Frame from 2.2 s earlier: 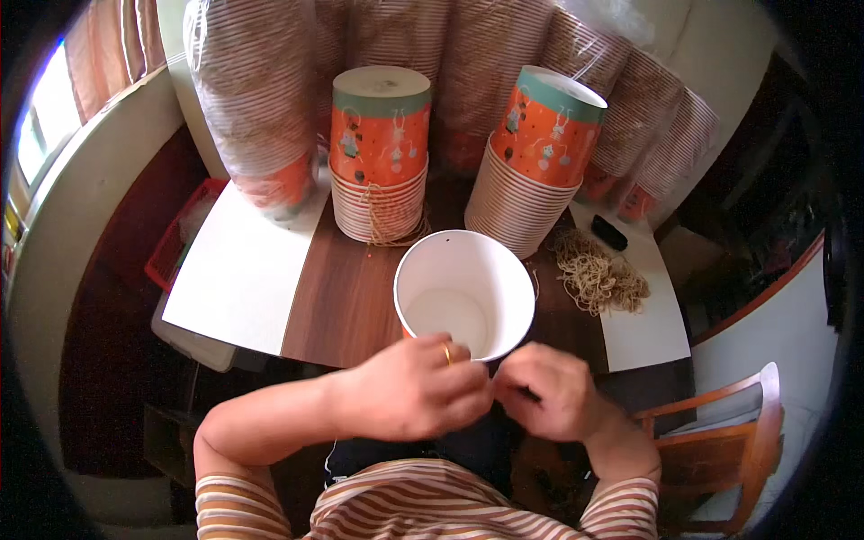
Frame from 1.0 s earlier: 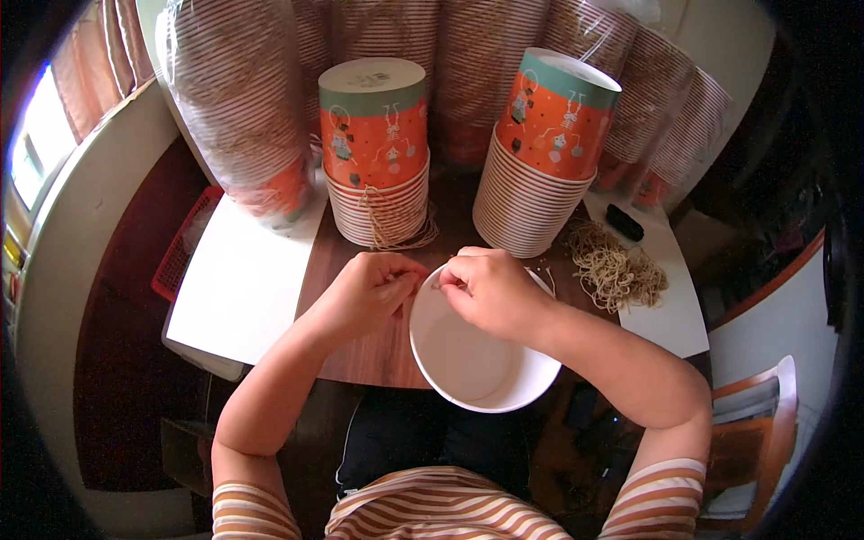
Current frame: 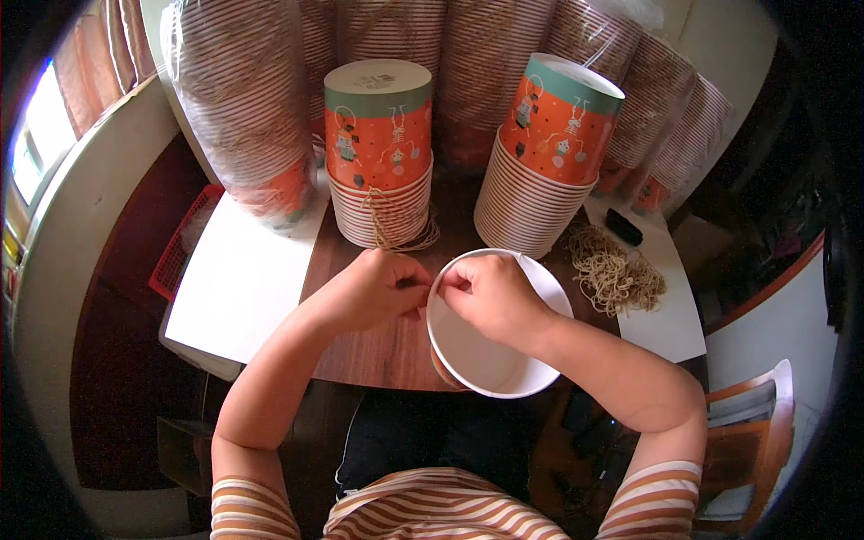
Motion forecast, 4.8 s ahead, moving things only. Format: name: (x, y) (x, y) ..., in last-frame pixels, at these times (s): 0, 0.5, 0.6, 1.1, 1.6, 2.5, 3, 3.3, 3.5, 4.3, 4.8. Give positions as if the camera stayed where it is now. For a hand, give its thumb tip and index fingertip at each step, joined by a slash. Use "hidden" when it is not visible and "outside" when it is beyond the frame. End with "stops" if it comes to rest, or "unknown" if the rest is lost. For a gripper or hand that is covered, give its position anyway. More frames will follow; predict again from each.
orange paper bucket with white interior: (497, 328) (493, 322) (488, 326) (494, 309) (494, 305) (468, 297) (430, 292) stops
piece of tan twine: (515, 297) (471, 313) (461, 343) (438, 376) (447, 379) (454, 379) (446, 372) (443, 370) (443, 370) (442, 361) (437, 368)
left hand: (426, 291)/(429, 293) (401, 315)/(406, 322) (392, 334)/(401, 339) (429, 392)/(434, 395) (442, 403)/(443, 392) (448, 384)/(450, 369) (439, 378)/(443, 380) (438, 375)/(439, 376) (434, 374)/(436, 377) (430, 377)/(433, 367) (425, 386)/(424, 379)
right hand: (446, 287)/(442, 287) (529, 346)/(522, 332) (517, 408)/(508, 399) (444, 403)/(438, 395) (451, 394)/(455, 387) (461, 386)/(466, 382) (450, 371)/(440, 364) (449, 375)/(437, 368) (454, 368)/(438, 363) (452, 367)/(436, 359) (444, 367)/(430, 361)

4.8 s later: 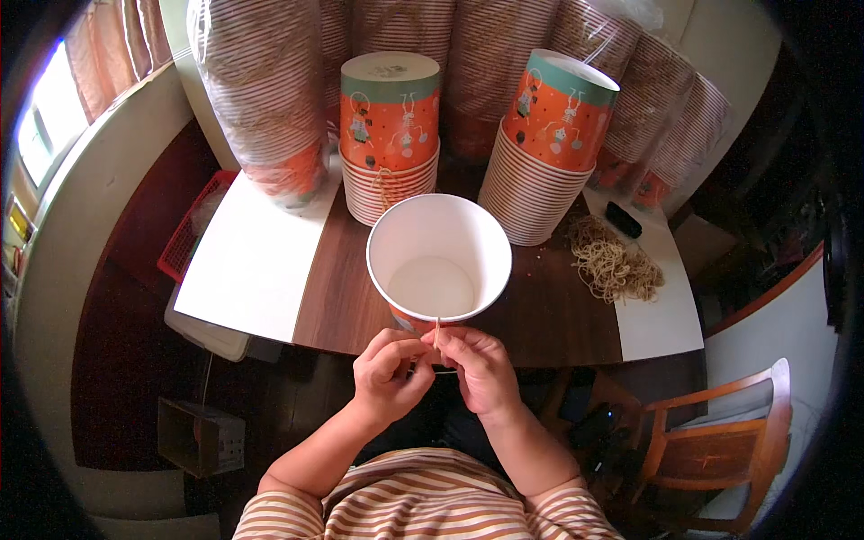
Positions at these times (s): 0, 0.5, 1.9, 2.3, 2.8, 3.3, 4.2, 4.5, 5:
orange paper bucket with white interior: (439, 261) (420, 261) (419, 259) stops
piece of tan twine: (437, 337) (436, 337) (433, 338) (432, 350) (440, 364) (443, 371) (477, 361) (447, 414) (444, 382)
left hand: (425, 355)/(425, 347) (421, 347)/(418, 345) (424, 365)/(427, 360) (425, 376)/(429, 373) (433, 393)/(436, 392) (437, 400)/(439, 396) (393, 454)/(402, 456) (371, 450)/(383, 456) (387, 407)/(415, 429)
right hand: (444, 336)/(431, 331) (450, 328)/(438, 326) (431, 354)/(428, 347) (437, 336)/(431, 336) (443, 309)/(436, 319) (440, 305)/(435, 324) (439, 427)/(456, 424) (452, 420)/(448, 399) (414, 435)/(405, 420)

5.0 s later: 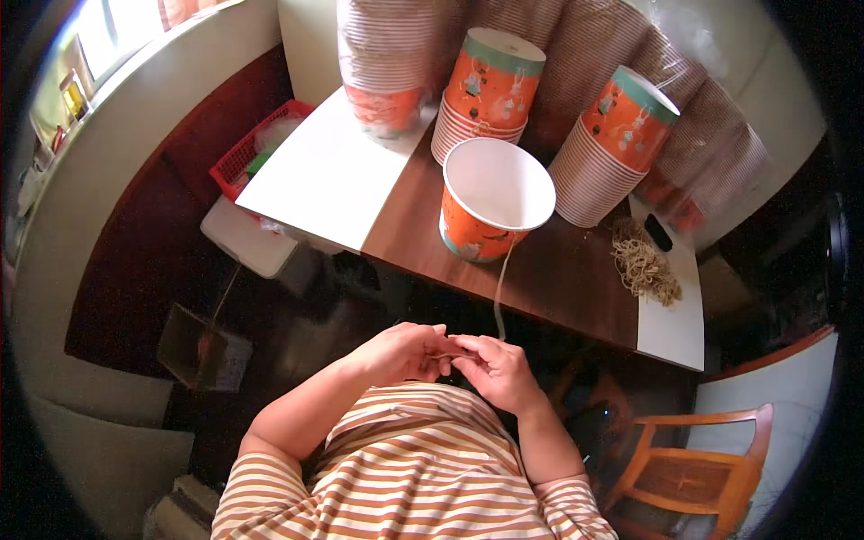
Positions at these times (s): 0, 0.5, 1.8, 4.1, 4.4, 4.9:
orange paper bucket with white interior: (494, 198) (494, 198) (494, 198) (485, 208) (481, 210) (520, 240)
piece of tan twine: (498, 310) (470, 314) (485, 298) (533, 207) (529, 207) (562, 193)
left hand: (440, 325)/(458, 354) (453, 349)/(458, 360) (458, 343)/(457, 340) (475, 156)/(479, 153) (484, 154)/(473, 150) (465, 198)/(475, 199)
right hand: (457, 358)/(456, 339) (479, 343)/(480, 339) (467, 341)/(472, 335) (538, 211)/(541, 210) (534, 213)/(539, 209) (568, 195)/(571, 196)

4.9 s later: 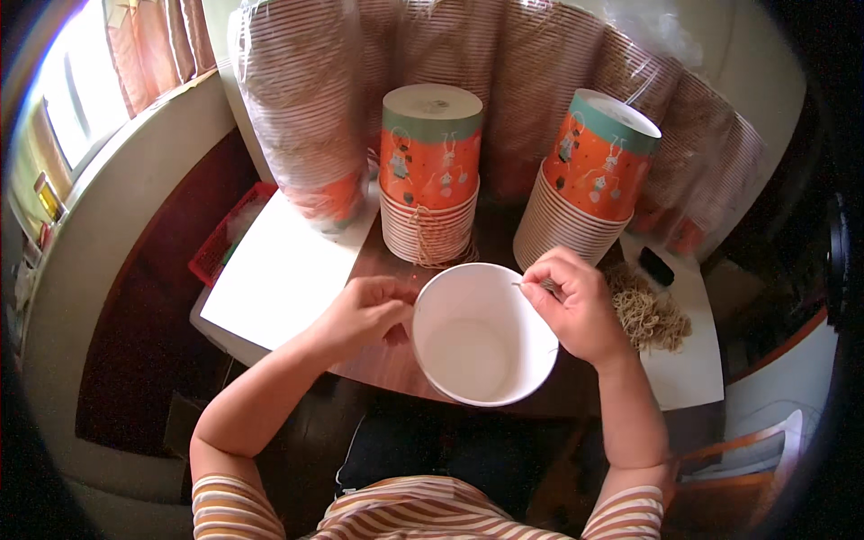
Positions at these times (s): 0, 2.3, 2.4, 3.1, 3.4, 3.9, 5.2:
orange paper bucket with white interior: (485, 335) (490, 341) (489, 341) (506, 324) (506, 315) stops
piece of tan twine: (520, 285) (522, 292) (522, 291) (471, 357) (447, 370) (442, 388) (459, 379)
left hand: (408, 307)/(423, 301) (412, 322)/(417, 310) (412, 323)/(416, 311) (401, 382)/(404, 386) (406, 390)/(410, 393) (410, 411)/(414, 414) (441, 402)/(444, 376)
right hand: (528, 285)/(532, 286) (433, 315)/(435, 311) (433, 315)/(434, 310) (484, 390)/(465, 329) (498, 379)/(482, 341) (473, 376)/(463, 364) (476, 373)/(474, 368)

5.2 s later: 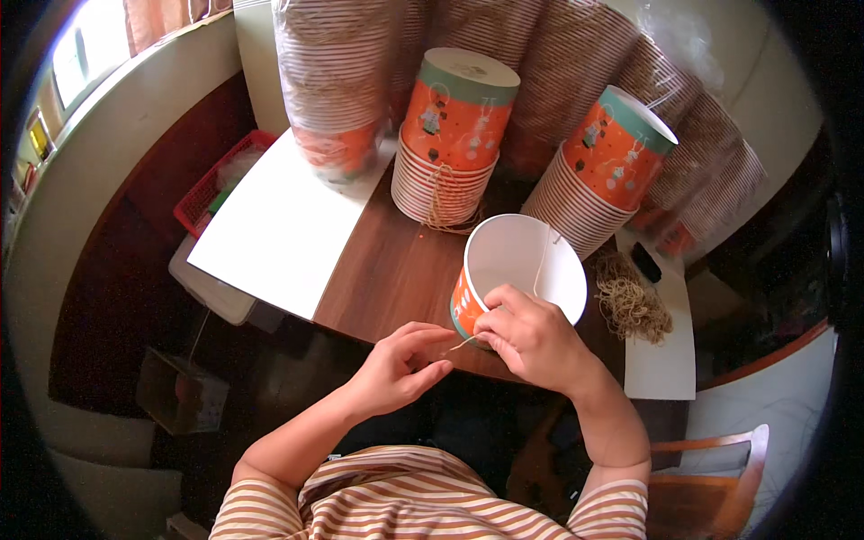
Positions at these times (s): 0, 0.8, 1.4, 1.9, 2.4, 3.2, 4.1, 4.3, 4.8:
orange paper bucket with white interior: (521, 278) (521, 282) (534, 282) (526, 287) (521, 297) (513, 297) (439, 259) (428, 262) (419, 263)
piece of tan twine: (468, 340) (468, 329) (512, 318) (497, 326) (481, 315) (462, 343) (437, 299) (432, 301) (427, 299)
left hand: (446, 364)/(449, 338) (424, 334)/(431, 344) (489, 317)/(499, 307) (488, 334)/(490, 322) (455, 325)/(454, 326) (445, 355)/(444, 352) (434, 344)/(427, 338) (431, 346)/(425, 341) (423, 347)/(416, 343)
right hand: (488, 335)/(488, 329) (528, 336)/(528, 318) (531, 320)/(535, 318) (505, 315)/(513, 308) (504, 326)/(500, 311) (475, 379)/(477, 370) (456, 331)/(442, 323) (453, 334)/(437, 328) (450, 332)/(437, 329)

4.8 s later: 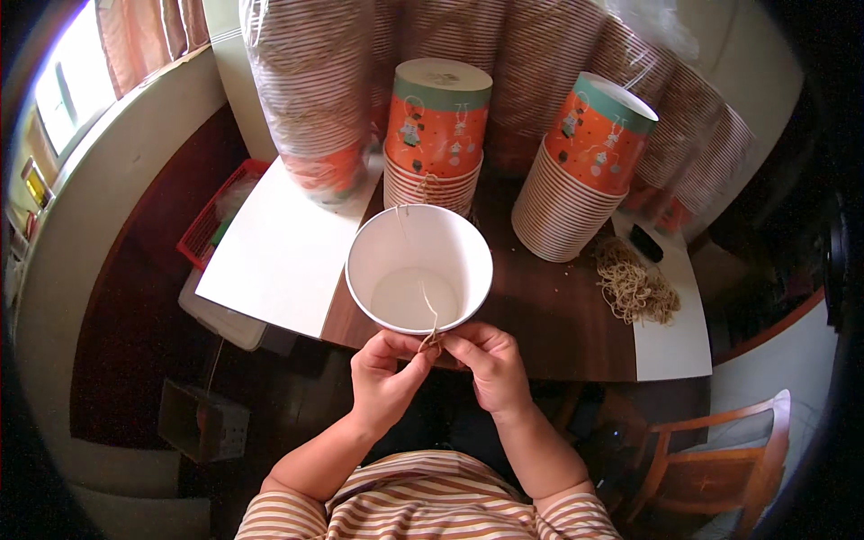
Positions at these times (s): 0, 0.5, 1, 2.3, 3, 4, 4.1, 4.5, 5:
orange paper bucket with white interior: (419, 271) (417, 271) (416, 271) (414, 271) (399, 271) stops
piece of tan twine: (429, 305) (421, 306) (419, 303) (418, 300) (406, 303) stops
left hand: (430, 352)/(423, 349) (429, 354)/(421, 350) (428, 357)/(420, 352) (423, 354)/(415, 353) (419, 357)/(413, 352) (412, 355)/(414, 343) stops
right hand: (454, 335)/(442, 334) (443, 341)/(440, 334) (442, 344)/(437, 340) (441, 343)/(448, 337) (427, 346)/(420, 341) stops

